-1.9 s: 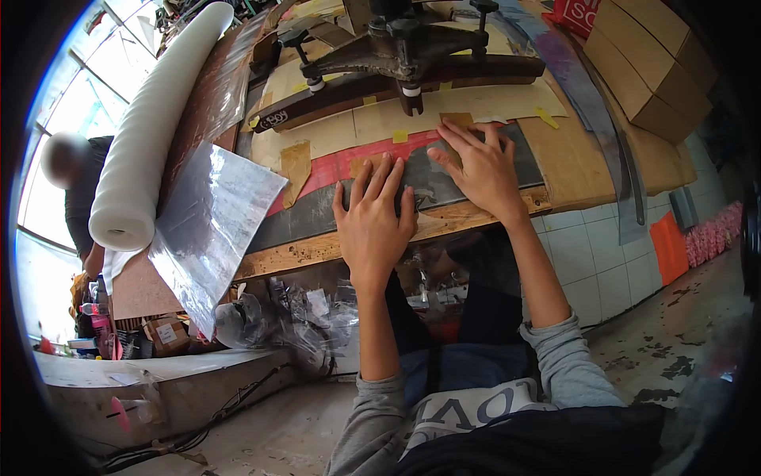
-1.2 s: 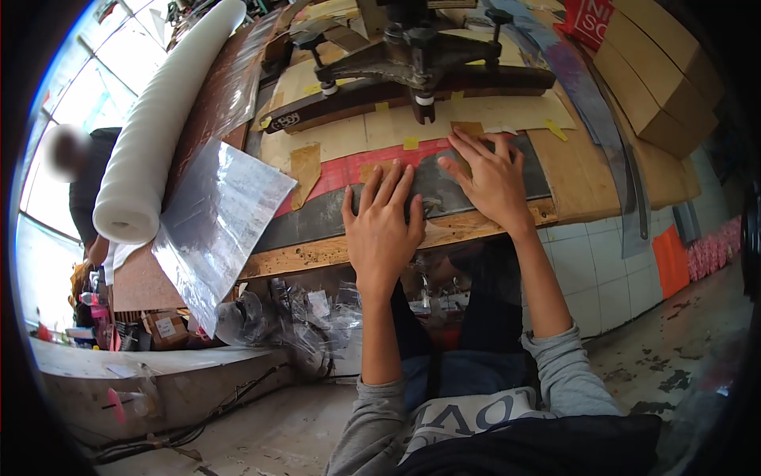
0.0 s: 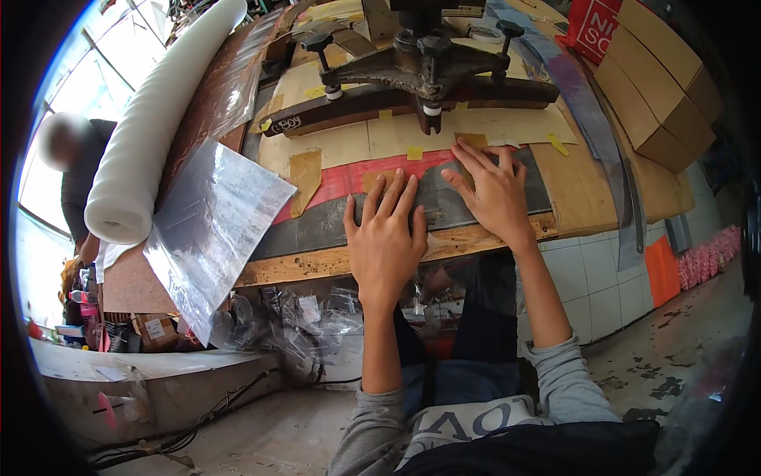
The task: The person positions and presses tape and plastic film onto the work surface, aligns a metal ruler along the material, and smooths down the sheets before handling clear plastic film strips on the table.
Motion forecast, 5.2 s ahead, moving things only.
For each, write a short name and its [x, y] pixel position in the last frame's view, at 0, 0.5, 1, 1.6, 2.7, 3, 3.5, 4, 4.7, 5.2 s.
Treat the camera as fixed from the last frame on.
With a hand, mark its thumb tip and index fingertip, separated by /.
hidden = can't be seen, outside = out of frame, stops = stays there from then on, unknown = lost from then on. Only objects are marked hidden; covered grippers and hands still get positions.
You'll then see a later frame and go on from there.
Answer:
long clear plastic film strip: [441, 214] [441, 215] [442, 218] [442, 219] [447, 229] stops

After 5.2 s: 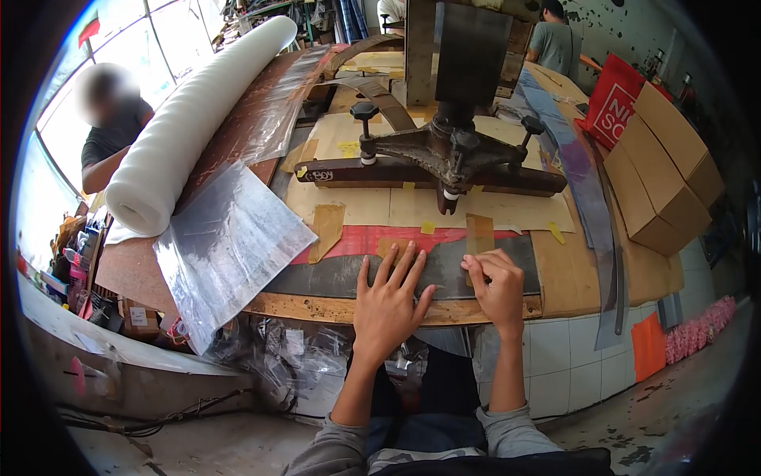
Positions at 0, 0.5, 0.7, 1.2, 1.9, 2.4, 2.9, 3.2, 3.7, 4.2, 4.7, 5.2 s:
long clear plastic film strip: [446, 301] [433, 291] [435, 291] [437, 295] [434, 321] [440, 357] [461, 352] [465, 347] [419, 321] [376, 372] [419, 416] [420, 401]
left hand: [429, 286]/[421, 251] [413, 282]/[411, 250] [410, 280]/[409, 249] unknown
right hand: [470, 258]/[468, 262] [437, 290]/[449, 253] [444, 278]/[449, 253] [463, 259]/[462, 242] [463, 333]/[463, 313] [460, 415]/[468, 370] [493, 308]/[485, 312] [496, 300]/[491, 301] [440, 375]/[437, 351] [496, 412]/[495, 406] [563, 338]/[553, 343] [476, 358]/[469, 365]

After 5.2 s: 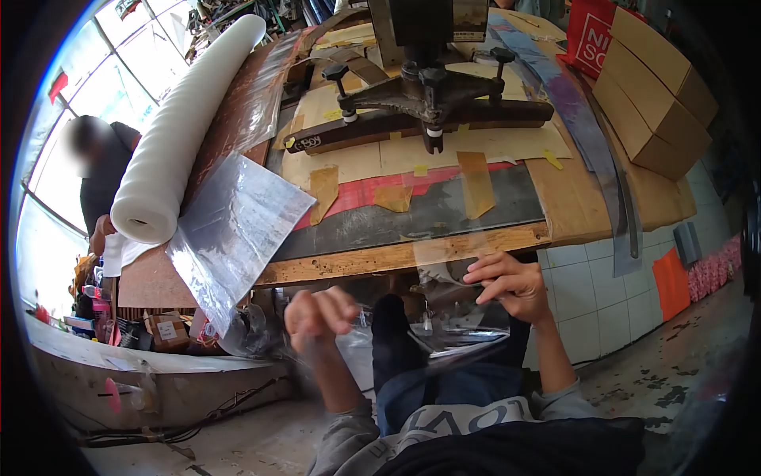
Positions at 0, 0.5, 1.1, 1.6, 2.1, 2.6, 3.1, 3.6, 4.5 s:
long clear plastic film strip: [434, 339] [451, 288] [420, 315] [283, 355] [179, 190] [213, 276] [239, 340] [234, 438] [225, 161]
left hand: [303, 324]/[314, 332] [419, 272]/[416, 273] [362, 298]/[371, 289] [173, 435]/[172, 436] [162, 300]/[163, 300] [184, 280]/[192, 277] [219, 310]/[215, 320] outside [213, 187]/[210, 167]
right hand: [489, 291]/[482, 297] [492, 267]/[480, 268] [477, 347]/[476, 357] [308, 293]/[310, 311] [235, 71]/[212, 67] [273, 204]/[257, 198] [275, 345]/[241, 317] [266, 394]/[251, 396] [238, 137]/[250, 122]

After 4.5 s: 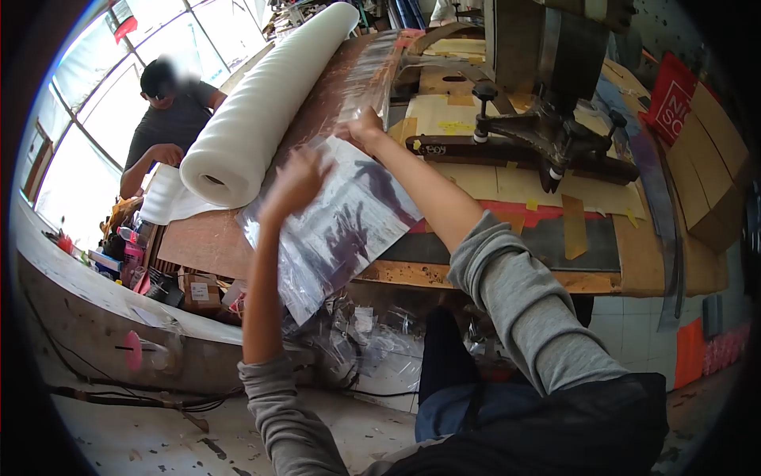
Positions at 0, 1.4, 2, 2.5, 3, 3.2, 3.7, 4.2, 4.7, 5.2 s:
long clear plastic film strip: [333, 143] [331, 139] [344, 124] [337, 93] [356, 102] stops
left hand: [323, 167]/[321, 144] [336, 218]/[320, 185] [331, 180]/[321, 162] [335, 184]/[322, 161] [339, 179]/[324, 157] [340, 179]/[324, 157] [340, 179]/[324, 157] [333, 162]/[326, 150] [341, 158]/[332, 142] outside
right hand: [347, 121]/[359, 110] [340, 94]/[354, 84] [328, 140]/[334, 125] [336, 84]/[321, 74] [349, 86]/[363, 72] [339, 85]/[338, 79] [322, 87]/[334, 80] [416, 306]/[388, 283] [607, 359]/[602, 327] [673, 273]/[679, 261]

